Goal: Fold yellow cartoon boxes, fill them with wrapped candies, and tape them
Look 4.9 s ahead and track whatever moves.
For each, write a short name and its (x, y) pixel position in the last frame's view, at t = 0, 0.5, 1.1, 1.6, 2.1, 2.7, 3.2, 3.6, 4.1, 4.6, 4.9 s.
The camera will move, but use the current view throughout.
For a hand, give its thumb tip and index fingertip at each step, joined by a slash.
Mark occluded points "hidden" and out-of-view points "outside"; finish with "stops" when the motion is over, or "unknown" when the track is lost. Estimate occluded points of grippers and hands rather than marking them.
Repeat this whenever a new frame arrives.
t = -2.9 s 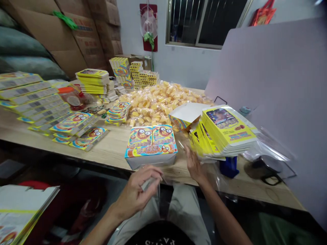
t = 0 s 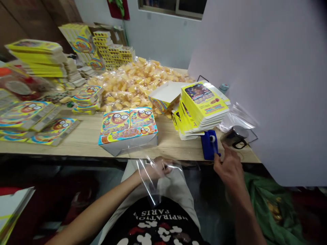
clear plastic bag: (156, 177) (153, 178) (175, 175) (181, 162) (180, 166) (146, 173) (130, 181) (161, 174) (160, 179) stops
blue tape dispenser: (210, 145) (210, 145) (212, 143) (241, 148) (216, 153) stops
left hand: (171, 168)/(171, 172) (169, 204)/(169, 203) (190, 164)/(191, 160) (199, 159)/(199, 155) (197, 157)/(197, 156) (145, 152)/(150, 155) (129, 158)/(137, 157) (133, 149)/(139, 151) (158, 160)/(163, 158) stops
right hand: (216, 155)/(221, 143) (186, 153)/(185, 143) (211, 147)/(219, 136) (247, 152)/(260, 142) (217, 158)/(226, 148) (152, 159)/(148, 157) (134, 153)/(132, 159) (202, 157)/(202, 155) (165, 154)/(165, 159) (170, 154)/(175, 149) (166, 156)/(165, 156)

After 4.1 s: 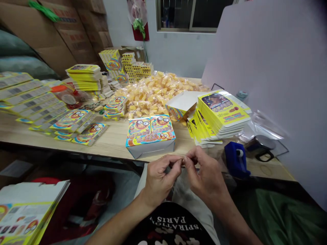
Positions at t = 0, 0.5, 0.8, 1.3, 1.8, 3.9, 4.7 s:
clear plastic bag: (183, 180) (183, 178) (182, 178) (192, 184) (185, 181) (179, 179) (158, 148)
left hand: (181, 163)/(185, 162) (180, 160)/(184, 159) (180, 161)/(184, 161) (183, 165)/(187, 166) (182, 163)/(186, 161) (142, 115)/(148, 108) (91, 66)/(102, 61)
right hand: (187, 158)/(187, 162) (192, 157)/(197, 153) (188, 160)/(187, 159) (200, 160)/(200, 162) (188, 161)/(188, 159) (252, 175)/(256, 154) (196, 111)/(220, 71)

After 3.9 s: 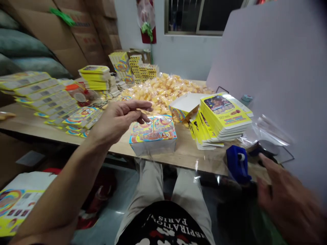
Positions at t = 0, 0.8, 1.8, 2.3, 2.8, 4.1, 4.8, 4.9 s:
clear plastic bag: (176, 174) (158, 142) (135, 172) (137, 168) (141, 179) (133, 183) (143, 180) (148, 175)
left hand: (145, 113)/(151, 107) (104, 68)/(112, 63) (114, 129)/(121, 129) (127, 143)/(115, 122) (119, 137)/(122, 135) (123, 144)/(121, 140) (129, 143)/(128, 141) (129, 140)/(129, 140)
right hand: (250, 176)/(254, 155) (196, 110)/(218, 73) (168, 132)/(167, 132) (171, 123)/(168, 122) (173, 128)/(172, 124) (166, 154)/(172, 127) (175, 146)/(175, 147) (176, 140)/(177, 142)

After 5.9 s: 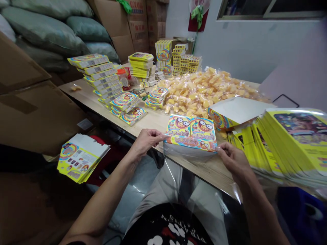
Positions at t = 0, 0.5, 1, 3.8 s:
filled cartoon display box: (190, 136) (190, 136) (190, 136) (189, 143)
clear plastic bag: (186, 167) (188, 160) (188, 147) (189, 137)
left hand: (169, 136)/(165, 140) (169, 136)/(162, 139) (166, 139)/(165, 128) (174, 116)/(172, 121)
right hand: (215, 147)/(217, 152) (216, 146)/(217, 150) (215, 147)/(216, 142) (207, 118)/(206, 122)

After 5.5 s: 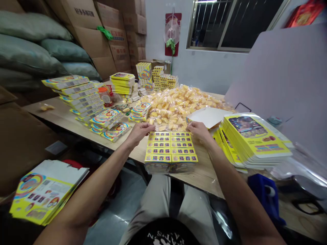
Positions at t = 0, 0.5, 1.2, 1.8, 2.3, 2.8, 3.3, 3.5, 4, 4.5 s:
filled cartoon display box: (171, 150) (172, 151) (168, 146) (167, 145) (171, 145) (168, 142) stops
clear plastic bag: (171, 148) (172, 150) (168, 146) (167, 145) (170, 145) (166, 143) (163, 141) stops
left hand: (156, 127)/(155, 131) (156, 129)/(153, 132) (150, 145)/(150, 146) (150, 139)/(152, 140) (152, 143)/(150, 138) (144, 137)/(148, 143) (146, 140)/(151, 149) (147, 145)/(149, 152) (143, 149)/(147, 151) (146, 151)/(149, 153)
right hand: (188, 127)/(189, 131) (184, 131)/(186, 133) (187, 150)/(187, 151) (188, 142)/(189, 145) (158, 140)/(156, 140) (155, 136)/(154, 140) (153, 145)/(151, 147) (155, 150)/(151, 150) (154, 151)/(152, 154) (151, 151)/(147, 152)

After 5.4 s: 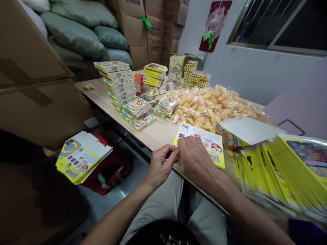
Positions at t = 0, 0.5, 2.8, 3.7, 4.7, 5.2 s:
filled cartoon display box: (201, 146) (201, 146) (201, 146) (198, 147) (198, 146) (173, 160)
clear plastic bag: (200, 148) (200, 147) (201, 149) (198, 147) (198, 146) (173, 160)
left hand: (180, 151)/(181, 156) (178, 150)/(182, 151) (186, 141)/(181, 125) (184, 131)/(180, 135) (180, 154)/(179, 132) (178, 165)/(161, 139)

